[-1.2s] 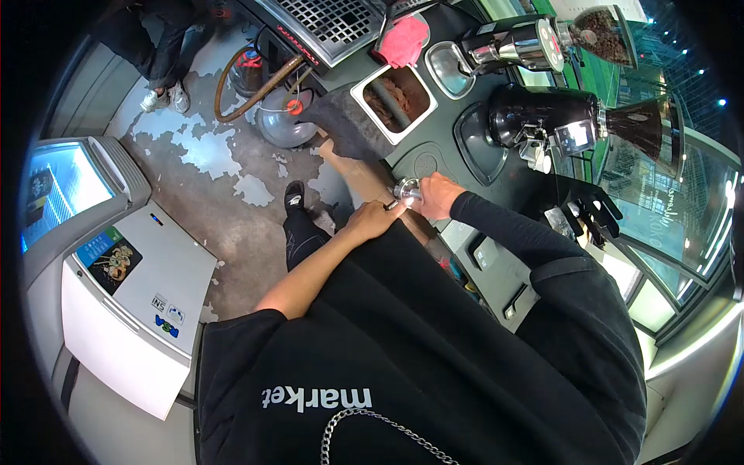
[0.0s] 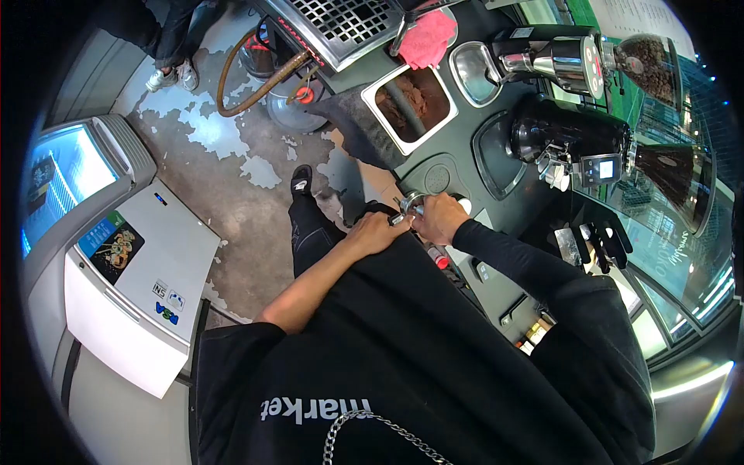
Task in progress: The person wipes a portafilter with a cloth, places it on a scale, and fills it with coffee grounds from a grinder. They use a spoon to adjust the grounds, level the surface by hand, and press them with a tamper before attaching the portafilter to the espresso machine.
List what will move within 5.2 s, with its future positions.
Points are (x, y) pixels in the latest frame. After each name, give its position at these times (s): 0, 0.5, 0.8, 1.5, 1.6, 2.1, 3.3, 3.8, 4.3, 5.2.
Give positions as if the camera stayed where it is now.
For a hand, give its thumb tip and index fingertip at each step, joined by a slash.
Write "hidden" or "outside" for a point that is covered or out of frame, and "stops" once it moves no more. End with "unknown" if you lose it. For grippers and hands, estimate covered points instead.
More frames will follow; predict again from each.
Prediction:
portafilter with black handle: (402, 215) (401, 216) (404, 210) (411, 211) (409, 211) (405, 233) (369, 372) (216, 362) (81, 395) (293, 30)
metal coffee tamper: (417, 207) (416, 209) (420, 206) (444, 181) stops
left hand: (411, 221)/(387, 229) (411, 221)/(385, 229) (409, 223)/(386, 223) (413, 239)/(389, 227) (412, 238)/(387, 227) (398, 259)/(381, 246) (378, 384)/(366, 382) (241, 375)/(244, 371) (135, 422)/(142, 381) (162, 85)/(154, 90)
right hand: (412, 219)/(429, 216) (410, 218)/(427, 215) (408, 218)/(428, 211) (445, 192)/(456, 176) (438, 191)/(451, 176) (467, 235)/(463, 228) (423, 309)/(406, 317) (280, 324)/(267, 308) (165, 364)/(147, 325) (229, 63)/(239, 61)

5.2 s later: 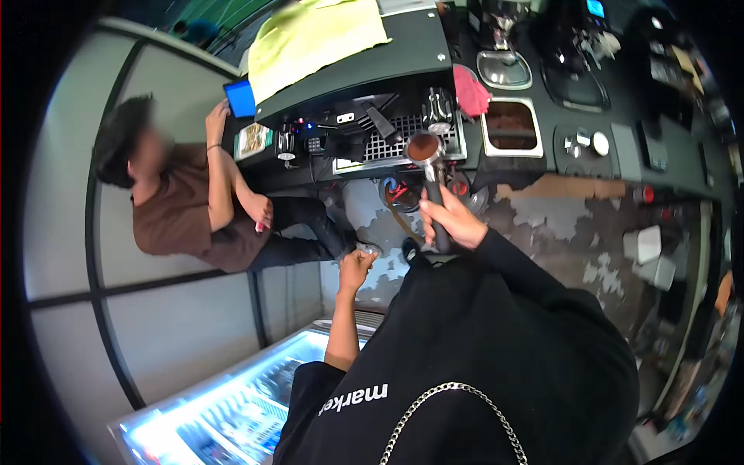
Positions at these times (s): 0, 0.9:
portafilter with black handle: (429, 166) (338, 137)
left hand: (375, 255)/(371, 262) (314, 265)/(311, 268)
right hand: (421, 204)/(423, 200) (323, 132)/(342, 124)

